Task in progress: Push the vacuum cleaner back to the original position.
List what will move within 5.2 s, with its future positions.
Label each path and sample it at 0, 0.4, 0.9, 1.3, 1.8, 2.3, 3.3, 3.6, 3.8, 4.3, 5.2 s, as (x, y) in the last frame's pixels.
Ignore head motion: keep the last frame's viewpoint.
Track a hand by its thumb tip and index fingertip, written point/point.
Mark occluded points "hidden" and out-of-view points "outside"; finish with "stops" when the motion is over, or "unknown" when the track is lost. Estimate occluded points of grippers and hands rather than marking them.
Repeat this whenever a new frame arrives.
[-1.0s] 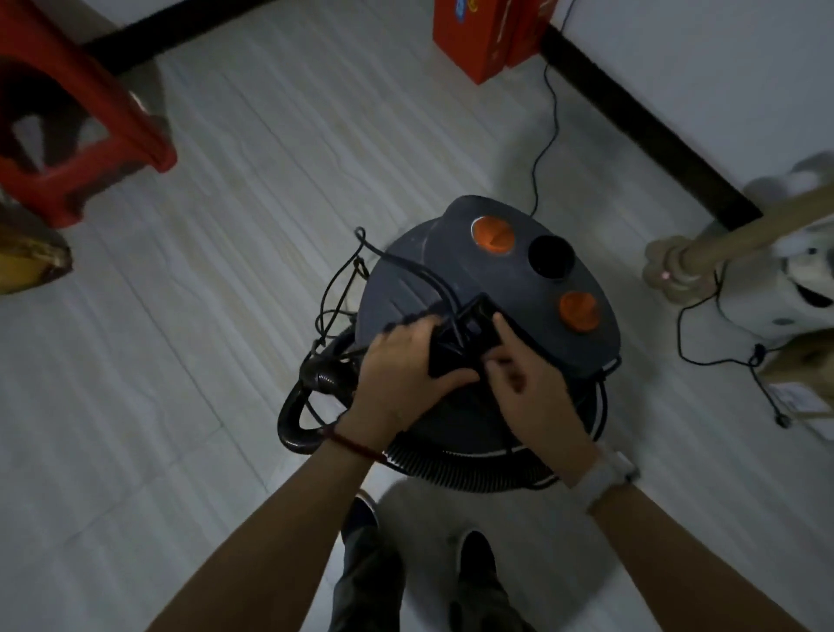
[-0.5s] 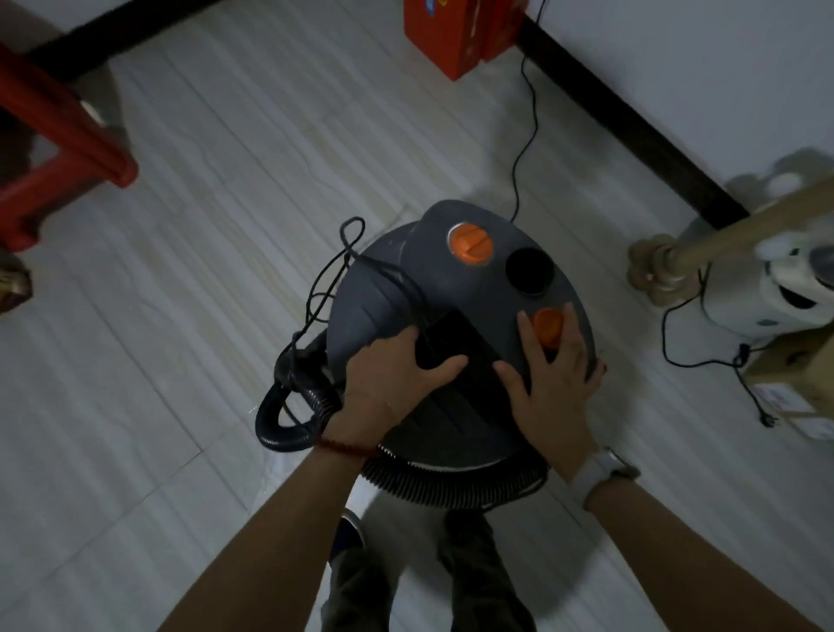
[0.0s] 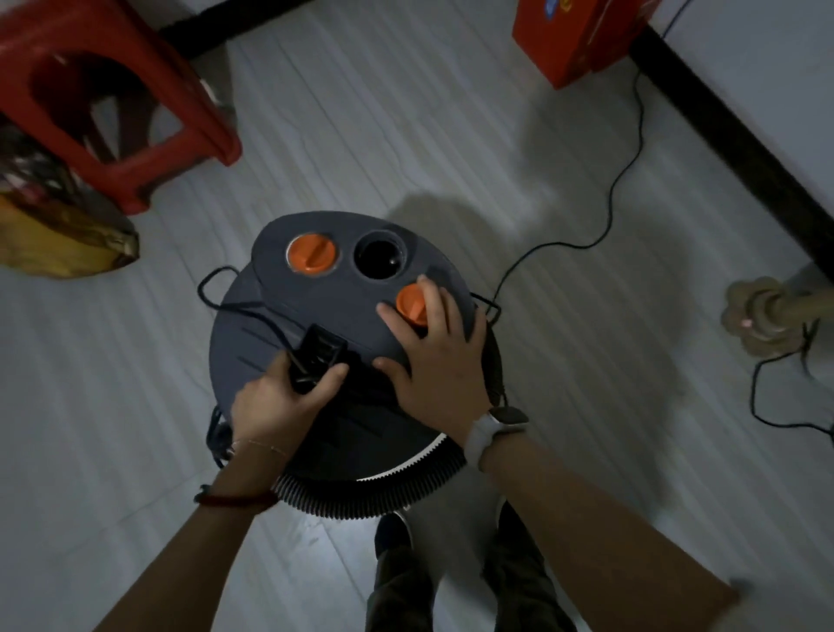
dark gray canister vacuum cleaner with orange knobs: (352, 358) (299, 317) (233, 231) (139, 218) (44, 256) (122, 144) outside outside outside outside outside
left hand: (344, 366)/(305, 364) (292, 311)/(273, 335) (221, 200)/(203, 240) (139, 196)/(126, 244) (35, 208)/(23, 260) (131, 94)/(99, 135) outside outside outside outside outside
right hand: (379, 356)/(386, 306) (319, 292)/(315, 242) (253, 221)/(280, 197) (168, 217)/(224, 166) (132, 229)/(210, 235) (197, 123)/(248, 142) outside outside outside outside outside

